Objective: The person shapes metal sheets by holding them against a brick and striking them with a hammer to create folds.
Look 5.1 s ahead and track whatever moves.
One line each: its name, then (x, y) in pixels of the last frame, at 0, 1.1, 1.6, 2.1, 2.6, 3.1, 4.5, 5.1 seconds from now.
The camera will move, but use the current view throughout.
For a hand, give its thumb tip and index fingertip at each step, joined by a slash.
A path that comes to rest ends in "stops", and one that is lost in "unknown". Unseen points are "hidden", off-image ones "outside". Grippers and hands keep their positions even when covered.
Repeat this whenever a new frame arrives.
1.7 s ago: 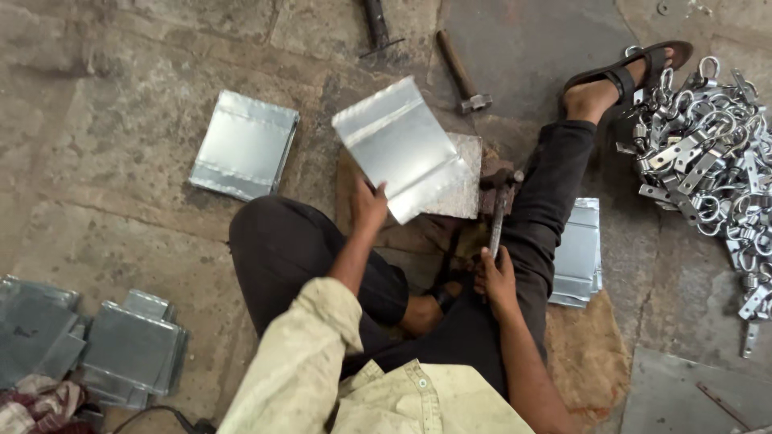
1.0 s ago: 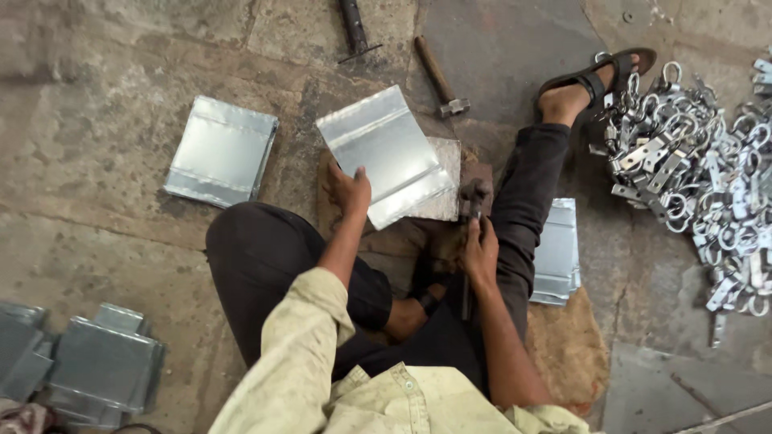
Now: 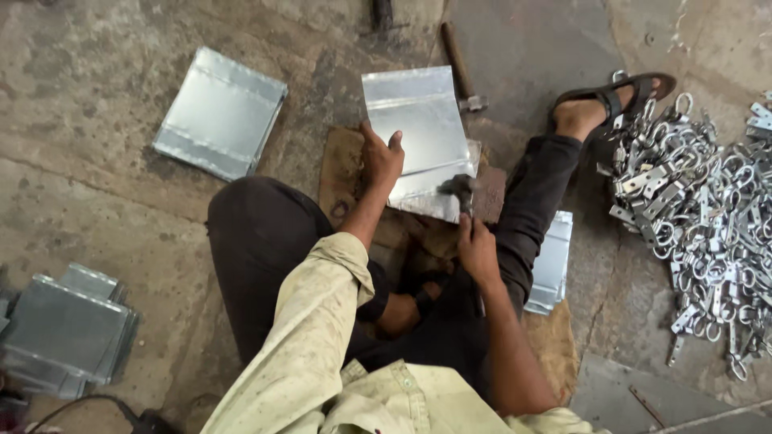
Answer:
creased shiny metal sheet: (417, 136) (422, 124) (418, 129) (409, 122) (411, 155) (400, 139) (413, 144) (410, 138)
ball-peen hammer with dark handle: (467, 213) (459, 209) (462, 202) (494, 238) (490, 250) (506, 235) (616, 258) (513, 226)
left hand: (400, 129)/(367, 115) (404, 123)/(373, 113) (400, 124)/(370, 111) (391, 131)/(356, 127) (343, 171)/(324, 162) (344, 112)/(340, 115) (379, 139)/(345, 120) (377, 135)/(342, 112)
right hand: (472, 212)/(471, 219) (453, 219)/(445, 230) (462, 210)/(458, 220) (498, 228)/(485, 241) (486, 244)/(483, 244) (480, 272)/(487, 259) (526, 315)/(533, 310) (502, 272)/(487, 290)

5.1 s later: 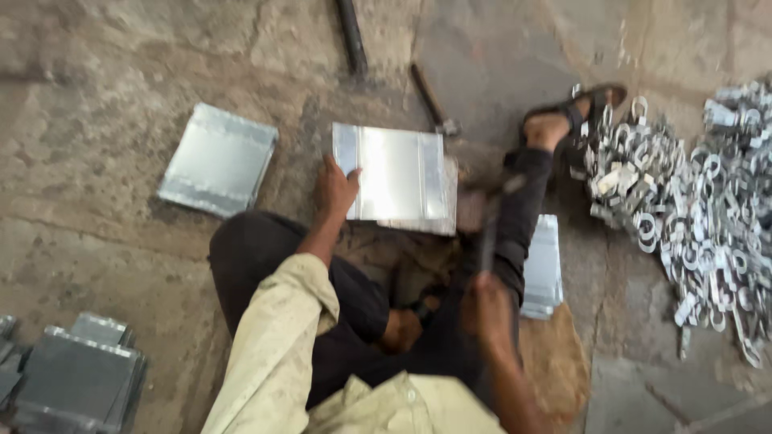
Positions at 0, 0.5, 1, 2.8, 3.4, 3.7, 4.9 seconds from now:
creased shiny metal sheet: (390, 174) (394, 180) (391, 179) (390, 181) (389, 184) (388, 187) (390, 196)
ball-peen hammer with dark handle: (489, 235) (457, 244) (683, 339) (563, 197) (491, 208) (611, 295) (672, 285)
left hand: (359, 174)/(327, 159) (361, 176)/(328, 162) (370, 181)/(328, 163) (365, 180)/(334, 166) (364, 184)/(331, 170) (362, 187)/(325, 170) (363, 196)/(326, 181)
right hand: (486, 278)/(476, 297) (471, 274)/(462, 275) (621, 347)/(585, 308) (548, 268)/(526, 273) (505, 267)/(492, 283) (542, 302)/(511, 269) (594, 294)/(562, 265)

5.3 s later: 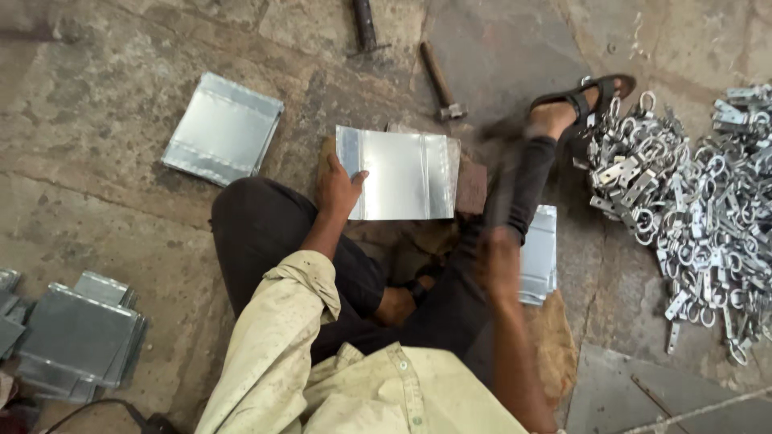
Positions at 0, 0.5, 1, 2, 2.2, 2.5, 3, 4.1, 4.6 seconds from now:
creased shiny metal sheet: (394, 175) (393, 181) (393, 187) (394, 188) (394, 191) (391, 191) (395, 196) stops
ball-peen hammer with dark handle: (505, 183) (452, 212) (657, 289) (508, 173) (664, 237) (447, 199) (553, 207) (649, 194) (489, 163)
left hand: (366, 175)/(330, 156) (366, 181)/(327, 160) (365, 186)/(328, 167) (366, 186)/(329, 165) (366, 188)/(330, 168) (365, 187)/(330, 165) (366, 194)/(332, 174) (368, 192)/(336, 174) (368, 189)/(336, 169)
right hand: (502, 231)/(486, 249) (468, 253)/(464, 252) (574, 279)/(547, 257) (502, 235)/(485, 247) (597, 255)/(565, 239) (459, 237)/(448, 245) (500, 235)/(487, 234) (586, 232)/(548, 221) (481, 219)/(469, 235)

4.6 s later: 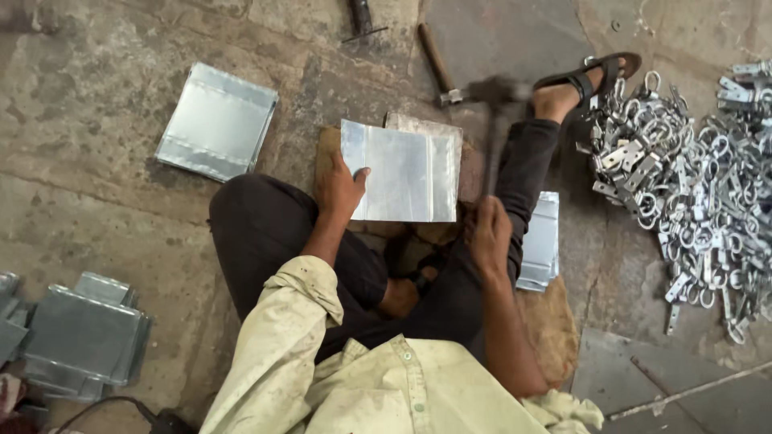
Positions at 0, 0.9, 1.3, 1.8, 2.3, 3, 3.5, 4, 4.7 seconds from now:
creased shiny metal sheet: (399, 175) (404, 162) (404, 165) (405, 167) (398, 166) (399, 159) (394, 157) (387, 141) (387, 143)
ball-peen hammer with dark handle: (495, 142) (502, 203) (486, 207) (485, 211) (486, 203) (481, 200) (476, 204) (482, 206) (458, 202)
left hand: (368, 171)/(335, 149) (329, 143)/(337, 158) (339, 144)/(337, 169) (360, 158)/(351, 154) (337, 163)/(340, 166) (340, 135)/(352, 142) (356, 143)/(335, 130) (354, 132)/(326, 103) (353, 135)/(327, 108)
right hand: (485, 202)/(473, 217) (497, 238)/(479, 248) (485, 240)/(471, 253) (478, 246)/(466, 258) (481, 236)/(467, 250) (473, 231)/(462, 243) (462, 223)/(464, 218) (475, 228)/(488, 204) (450, 219)/(462, 198)

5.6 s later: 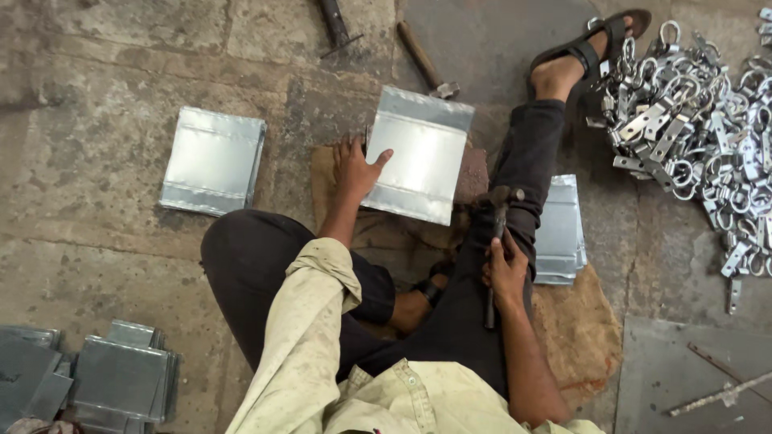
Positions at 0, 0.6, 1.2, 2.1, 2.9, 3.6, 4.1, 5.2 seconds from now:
creased shiny metal sheet: (417, 154) (391, 124) (396, 123) (390, 126) (392, 126) (400, 125) (397, 125) (394, 155)
ball-peen hammer with dark handle: (498, 235) (467, 224) (430, 200) (465, 202) (443, 204) (456, 201) (424, 204) (487, 233)
left hand: (390, 153)/(357, 132) (366, 132)/(343, 118) (372, 133)/(350, 120) (367, 139)/(345, 125) (369, 138)/(346, 124) (378, 139)/(354, 124) (375, 135)/(350, 121) (351, 130)/(318, 116)
right hand: (495, 240)/(499, 224) (464, 246)/(475, 220) (431, 218)/(439, 197) (465, 216)/(477, 198) (447, 226)/(456, 206) (446, 226)/(459, 203) (428, 223)/(437, 205) (479, 234)/(478, 231)

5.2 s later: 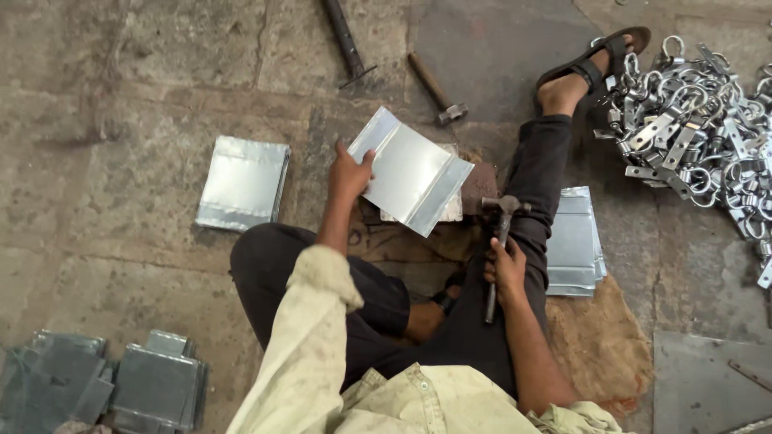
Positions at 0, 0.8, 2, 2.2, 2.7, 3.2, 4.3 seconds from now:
creased shiny metal sheet: (408, 170) (407, 192) (394, 179) stops
ball-peen hammer with dark handle: (502, 239) (499, 239) (461, 226) (678, 267) (515, 202) (460, 229) (487, 214)
left hand: (368, 150)/(340, 141) (376, 177)/(370, 163) (375, 172)/(334, 173) (376, 170)/(335, 171) (375, 168)/(334, 167) (374, 166)/(335, 170) (374, 173)/(337, 173)
right hand: (494, 240)/(494, 238) (496, 240)/(493, 237) (470, 265)/(466, 278) (571, 305)/(553, 278) (516, 262)/(506, 277) (473, 268)/(469, 275) (477, 258)/(470, 255)

